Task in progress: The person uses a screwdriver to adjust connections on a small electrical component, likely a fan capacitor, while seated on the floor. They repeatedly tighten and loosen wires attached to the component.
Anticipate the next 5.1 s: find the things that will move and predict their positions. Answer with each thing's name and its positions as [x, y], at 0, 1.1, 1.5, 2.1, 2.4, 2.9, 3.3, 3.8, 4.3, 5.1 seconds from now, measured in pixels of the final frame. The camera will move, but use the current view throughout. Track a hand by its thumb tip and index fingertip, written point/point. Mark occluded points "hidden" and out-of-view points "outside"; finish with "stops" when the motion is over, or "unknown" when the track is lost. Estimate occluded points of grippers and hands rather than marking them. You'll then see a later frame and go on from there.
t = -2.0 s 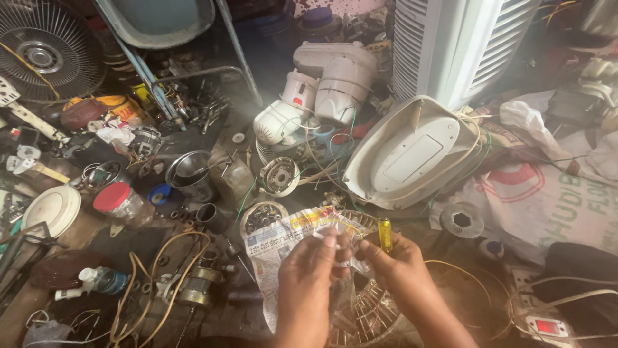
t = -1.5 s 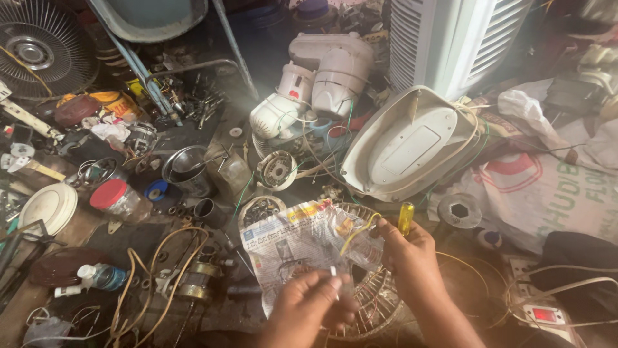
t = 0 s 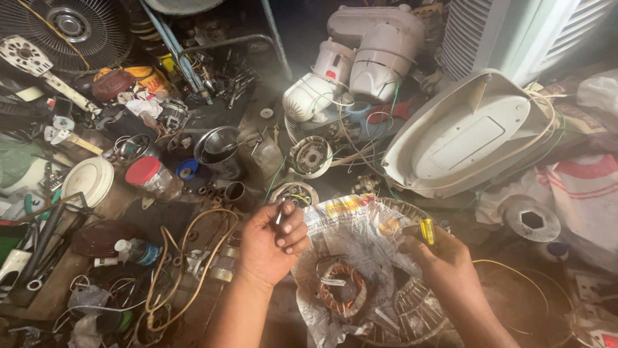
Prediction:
yellow-handled screwdriver: [427, 232] [424, 233] [432, 231] [419, 263] [421, 268] [401, 274] [453, 260] [412, 293] [405, 292] [415, 286]
crumpled newspaper sheet: [350, 253] [356, 249] [358, 239] stops
thin yellow wire: [502, 267] [509, 266] [514, 274] [507, 272] [505, 273] [497, 272] [520, 275] stops
left hand: [278, 204]/[283, 214] [310, 232]/[310, 217] [287, 233]/[285, 211] [336, 294]/[309, 265] [331, 297]/[307, 291] [332, 290]/[314, 280] [331, 280]/[317, 245] [326, 284]/[316, 246] [330, 279]/[328, 265] [326, 280]/[342, 267]
right hand: [411, 240]/[409, 234] [409, 240]/[407, 232] [417, 240]/[414, 232] [412, 271]/[419, 269] [419, 284]/[416, 268] [397, 286]/[395, 271] [432, 262]/[422, 248] [383, 300]/[376, 279] [381, 294]/[364, 289] [400, 275]/[388, 296]

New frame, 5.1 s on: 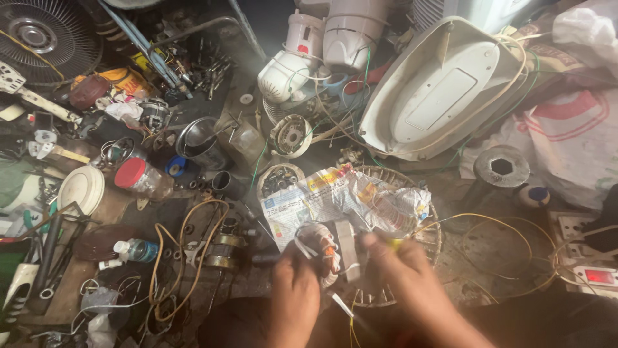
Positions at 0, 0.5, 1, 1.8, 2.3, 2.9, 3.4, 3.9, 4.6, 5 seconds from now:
yellow-handled screwdriver: [394, 245] [413, 251] [368, 300] [352, 282] [380, 266] [408, 249] [397, 256] [395, 258] [381, 250] [375, 251]
copper-wound motor stator: [327, 251] [309, 242] [307, 245] [310, 246] [314, 247] [303, 247] [306, 251] [305, 249] [306, 253] [314, 259]
left hand: [307, 251]/[323, 237] [292, 245]/[299, 237] [290, 249]/[292, 232] [294, 249]/[292, 231] [297, 255]/[295, 232] [283, 250]/[291, 230] [286, 247]/[297, 233] [286, 252]/[287, 233] [287, 248]/[297, 234] [301, 253]/[310, 236]
right hand: [378, 236]/[370, 258] [403, 255]/[405, 246] [348, 297]/[361, 294] [342, 308]/[353, 293] [344, 323]/[335, 303] [399, 252]/[405, 235] [383, 259]/[391, 241] [378, 260]/[386, 248] [386, 252]/[379, 243] [387, 249]/[381, 243]

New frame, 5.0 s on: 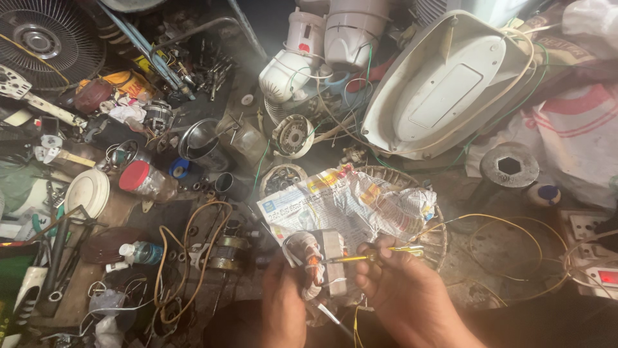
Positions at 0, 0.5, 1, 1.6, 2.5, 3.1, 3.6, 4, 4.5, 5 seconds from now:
yellow-handled screwdriver: [377, 255] [375, 257] [399, 254] [396, 246] [406, 243] [364, 302] [395, 301] [464, 244] [401, 301] [390, 314]
copper-wound motor stator: [315, 263] [317, 265] [324, 262] [331, 272] [313, 269] [317, 281] [315, 283] [318, 279] stops
left hand: [301, 258]/[311, 240] [300, 251]/[319, 248] [305, 262]/[307, 241] [329, 279]/[299, 238] [331, 281]/[292, 253] [322, 297]/[298, 265] [329, 305]/[312, 280] [326, 296]/[283, 275] [323, 287]/[284, 272] [329, 293]/[285, 274]
right hand: [389, 254]/[383, 247] [393, 251]/[385, 249] [415, 235]/[401, 232] [373, 250]/[363, 248] [376, 245]/[373, 240] [361, 303]/[354, 289] [366, 295]/[369, 276] [422, 229]/[403, 245] [355, 291]/[352, 272] [353, 293]/[352, 281]

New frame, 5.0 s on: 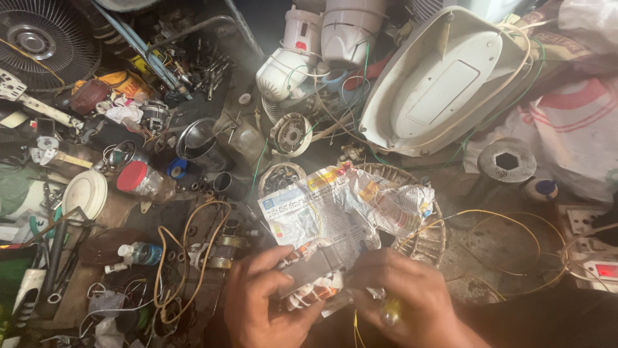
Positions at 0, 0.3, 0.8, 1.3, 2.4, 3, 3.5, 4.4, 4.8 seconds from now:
yellow-handled screwdriver: [390, 311] [380, 311] [368, 297] [439, 218] [383, 246] [384, 247] [376, 252] [375, 258] [353, 284]
copper-wound motor stator: [314, 275] [313, 273] [315, 276] [322, 247] [317, 247] [316, 248] [314, 249] [308, 241] [304, 237]
left hand: [329, 291]/[285, 273] [325, 294]/[291, 266] [329, 295]/[300, 271] [310, 235]/[291, 232] [301, 236]/[297, 234] [299, 240]/[294, 235] [299, 240]/[291, 237] [297, 238]/[293, 221] [294, 236]/[287, 215]
right hand: [353, 291]/[352, 279] [366, 306]/[345, 281] [366, 292]/[353, 282] [409, 214]/[406, 216] [361, 253]/[359, 250] [362, 254]/[360, 250] [356, 262]/[353, 247] [352, 273]/[357, 246] [331, 296]/[329, 274]

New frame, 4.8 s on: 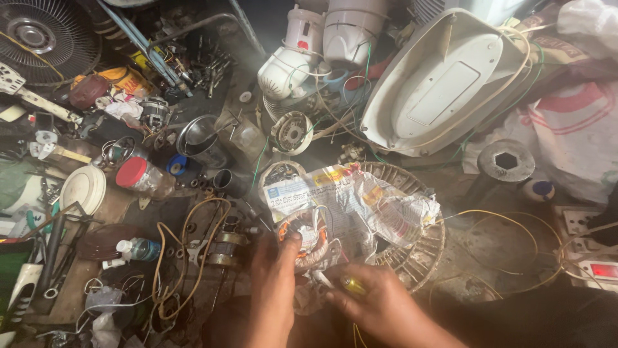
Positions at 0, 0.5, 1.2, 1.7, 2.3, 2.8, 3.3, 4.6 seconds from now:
yellow-handled screwdriver: [352, 285] [357, 283] [355, 285] [353, 302] [375, 310] [374, 310] [372, 310] [383, 252]
copper-wound motor stator: [304, 238] [300, 237] [300, 238] [300, 245] [315, 260] [315, 265] [315, 264] [327, 245]
left hand: [294, 236]/[286, 215] [290, 236]/[270, 226] [291, 235]/[273, 228] [282, 241]/[292, 222] [281, 248]/[301, 243] [280, 251]/[300, 238] [279, 252]/[300, 236] [291, 255]/[299, 242]
right hand: [331, 297]/[328, 275] [334, 297]/[333, 276] [332, 300]/[329, 273] [332, 315]/[319, 280] [349, 297]/[343, 259] [347, 299]/[341, 260] [345, 299]/[337, 261] [351, 263]/[356, 237]

